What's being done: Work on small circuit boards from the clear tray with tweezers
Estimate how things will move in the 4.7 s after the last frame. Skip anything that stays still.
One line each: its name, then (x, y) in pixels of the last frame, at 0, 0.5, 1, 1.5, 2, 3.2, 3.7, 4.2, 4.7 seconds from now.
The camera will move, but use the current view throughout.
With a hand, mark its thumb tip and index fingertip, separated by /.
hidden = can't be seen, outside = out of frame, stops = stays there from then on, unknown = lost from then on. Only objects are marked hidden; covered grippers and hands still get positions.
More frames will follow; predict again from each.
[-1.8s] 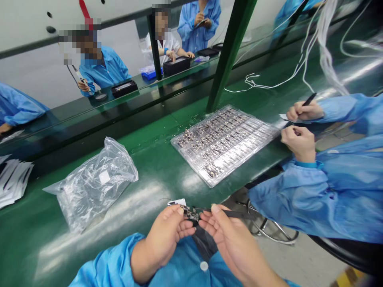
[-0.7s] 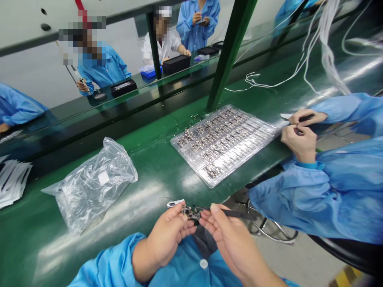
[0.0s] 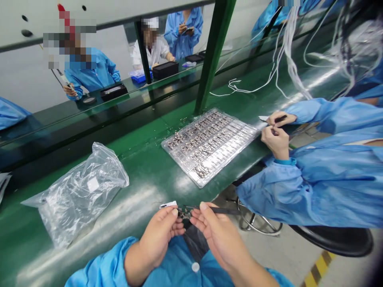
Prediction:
black tweezers: (213, 210) (221, 211) (220, 214) (218, 215) (216, 214) (227, 214) (231, 216) (231, 215) (225, 219)
left hand: (179, 209)/(181, 212) (181, 218)/(177, 214) (180, 216)/(177, 208) (180, 212)/(176, 207) (182, 211)/(178, 206) stops
right hand: (201, 202)/(200, 205) (210, 203)/(206, 205) (208, 207)/(206, 208) (207, 208)/(205, 208) (204, 207)/(203, 209) (223, 207)/(211, 210) (222, 208)/(214, 210) (220, 208)/(213, 208) (211, 211)/(205, 213)

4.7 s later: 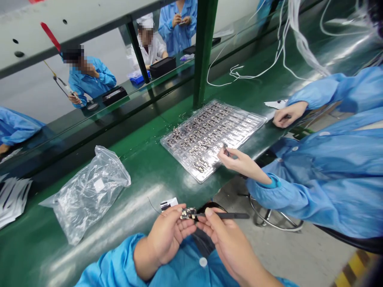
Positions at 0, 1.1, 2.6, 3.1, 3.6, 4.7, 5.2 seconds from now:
black tweezers: (221, 215) (217, 219) (214, 219) hidden hidden (227, 233) (202, 216)
left hand: (181, 208)/(183, 205) (184, 211)/(186, 208) (185, 211)/(187, 209) (189, 217)/(186, 209) (190, 218)/(186, 208) (186, 218)/(183, 207) (183, 217)/(185, 209)
right hand: (206, 208)/(203, 210) (201, 212)/(199, 214) (199, 212)/(197, 215) unknown

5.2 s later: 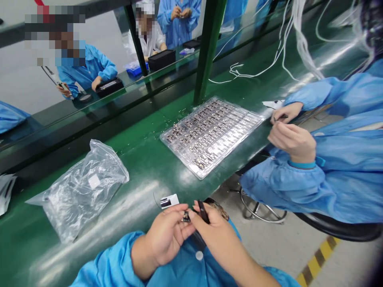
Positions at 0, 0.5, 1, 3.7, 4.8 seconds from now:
black tweezers: (203, 212) (194, 220) (196, 225) (227, 164) (198, 222)
left hand: (185, 214)/(186, 206) (189, 225)/(187, 215) (195, 231)/(195, 220) unknown
right hand: (191, 211)/(188, 204) (186, 224)/(183, 219) (190, 228)/(184, 225) (224, 166)/(221, 167) (190, 222)/(188, 219)

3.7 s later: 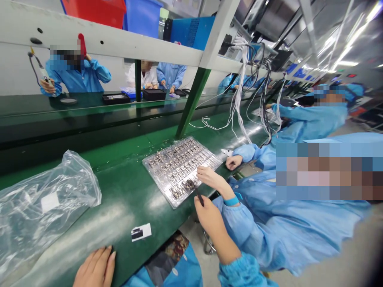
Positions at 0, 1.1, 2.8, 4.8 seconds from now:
black tweezers: (199, 195) (168, 256) (174, 240) (174, 239)
right hand: (197, 197)/(194, 197) (161, 257)/(158, 254) (164, 245)/(166, 248) (167, 234)/(164, 242)

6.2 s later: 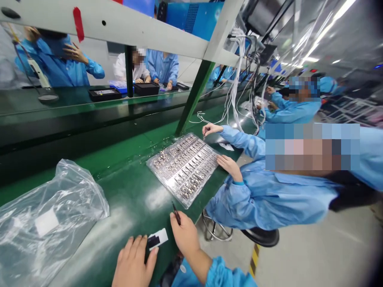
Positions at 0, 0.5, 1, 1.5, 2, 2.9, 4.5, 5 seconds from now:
black tweezers: (177, 214) (179, 222) (178, 232) (176, 230) (185, 223) (174, 177) (180, 173) (176, 189)
left hand: (154, 251)/(145, 238) (146, 247)/(138, 236) (138, 247)/(128, 242) (135, 250)/(127, 247) (139, 244)/(133, 244) (140, 238)/(137, 234) unknown
right hand: (173, 213)/(172, 220) (176, 222)/(173, 226) (178, 233)/(173, 232) (178, 233)/(173, 231) (180, 225)/(175, 221) (176, 178)/(179, 181) (182, 178)/(179, 181) (140, 259)/(138, 248)

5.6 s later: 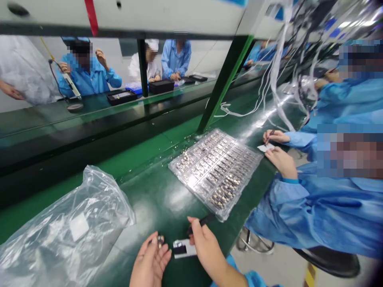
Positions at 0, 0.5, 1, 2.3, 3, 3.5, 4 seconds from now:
black tweezers: (200, 224) (196, 223) (184, 223) (189, 232) (187, 225) (185, 227) (185, 230)
left hand: (156, 238)/(156, 234) (158, 236)/(157, 229) (157, 235)/(157, 231) (156, 236)/(157, 233) (156, 236)/(157, 231) (153, 232)/(159, 232) (148, 231)/(160, 231)
right hand: (195, 217)/(185, 220) (185, 219)/(182, 216) (174, 223)/(171, 219) (176, 231)/(176, 232) (175, 224)/(174, 230) (173, 224)/(172, 230) (170, 228)/(169, 233)

